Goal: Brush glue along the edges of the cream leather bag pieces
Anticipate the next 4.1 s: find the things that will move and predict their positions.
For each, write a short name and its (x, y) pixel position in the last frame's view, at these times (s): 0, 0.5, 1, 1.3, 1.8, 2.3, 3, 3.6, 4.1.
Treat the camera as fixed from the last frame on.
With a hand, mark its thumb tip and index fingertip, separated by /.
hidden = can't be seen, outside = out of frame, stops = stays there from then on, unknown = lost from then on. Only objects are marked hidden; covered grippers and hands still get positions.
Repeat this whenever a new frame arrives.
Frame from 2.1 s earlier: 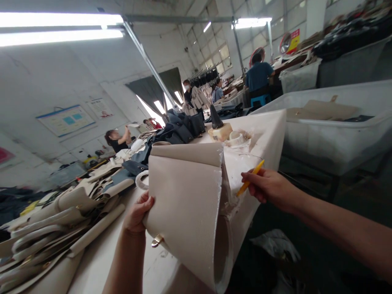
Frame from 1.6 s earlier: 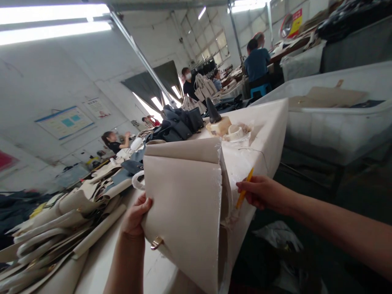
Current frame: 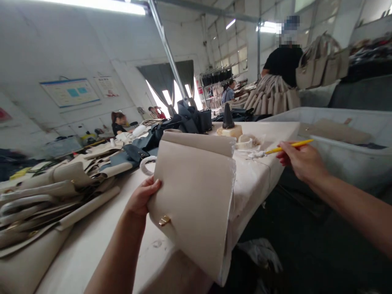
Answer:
yellow-handled glue brush: (282, 149) (265, 201) (261, 199) (282, 215) (264, 242) (268, 269) (270, 228) (261, 196) (247, 185)
left hand: (162, 183)/(166, 177) (161, 189)/(165, 183) (161, 187)/(166, 181) (161, 188)/(166, 181) (156, 190)/(163, 182) stops
right hand: (278, 143)/(277, 148) (265, 191)/(263, 199) (260, 186)/(259, 195) (277, 207)/(271, 212) (257, 245)/(254, 242) (261, 260)/(260, 262) (264, 219)/(264, 227) (257, 187)/(258, 196) (242, 175)/(247, 184)

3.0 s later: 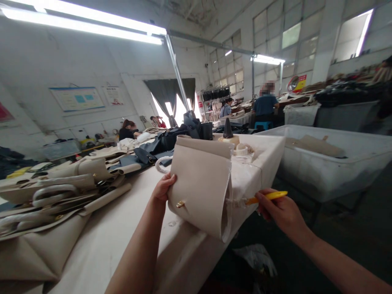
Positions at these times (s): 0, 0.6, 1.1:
yellow-handled glue brush: (258, 199) (254, 184) (243, 178)
right hand: (255, 193)/(255, 201) (251, 178)/(251, 184) (240, 170)/(243, 176)

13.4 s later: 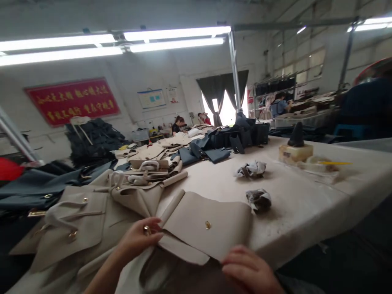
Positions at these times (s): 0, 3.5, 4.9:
crumpled gray-white rag: (258, 200) (228, 232) hidden

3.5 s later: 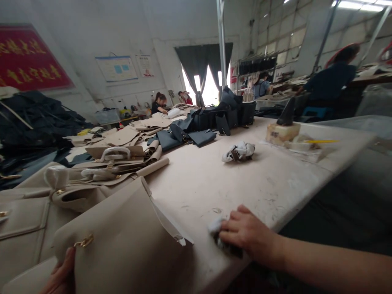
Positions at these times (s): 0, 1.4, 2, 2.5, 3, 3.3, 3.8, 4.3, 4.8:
cream leather bag piece with flap: hidden hidden (251, 178) (248, 170) (250, 173) (251, 174) (250, 186) (250, 189) (251, 193)
yellow-handled glue brush: (315, 142) (315, 142) (315, 142) (314, 136) (333, 134) (342, 134) (382, 144) outside (349, 182)
right hand: (234, 221)/(227, 223) (367, 180)/(352, 171) (364, 159)/(363, 155) (311, 132)/(308, 135) (332, 128)/(329, 132) (342, 128)/(338, 133) (374, 141)/(380, 142) outside (342, 178)/(340, 180)

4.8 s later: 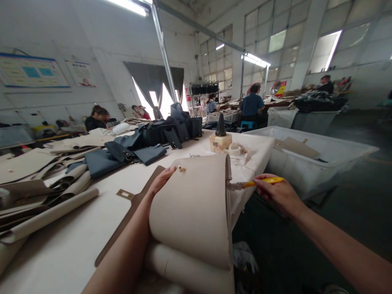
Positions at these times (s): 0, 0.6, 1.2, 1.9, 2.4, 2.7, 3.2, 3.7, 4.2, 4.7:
cream leather bag piece with flap: (190, 214) (191, 212) (192, 200) (190, 214) (189, 215) (190, 214) (190, 214) (188, 218) (193, 200) (198, 219)
yellow-handled glue brush: (256, 183) (251, 190) (256, 199) (257, 184) (255, 187) (262, 213) (257, 206) (267, 225) (296, 204) (286, 202)
left hand: (177, 168)/(179, 165) (179, 170)/(181, 168) (177, 170)/(180, 167) (180, 172)/(180, 169) (178, 172)/(179, 167) (176, 172)/(178, 167) (178, 172)/(180, 169) (176, 172)/(179, 169) (184, 141)/(187, 138) (181, 163)/(183, 156)
right hand: (252, 179)/(254, 181) (247, 188)/(250, 191) (254, 193)/(255, 195) (252, 182)/(253, 185) (249, 187)/(250, 191) (257, 208)/(257, 213) (255, 203)/(255, 206) (262, 219)/(262, 226) (287, 199)/(283, 202) (273, 196)/(271, 200)

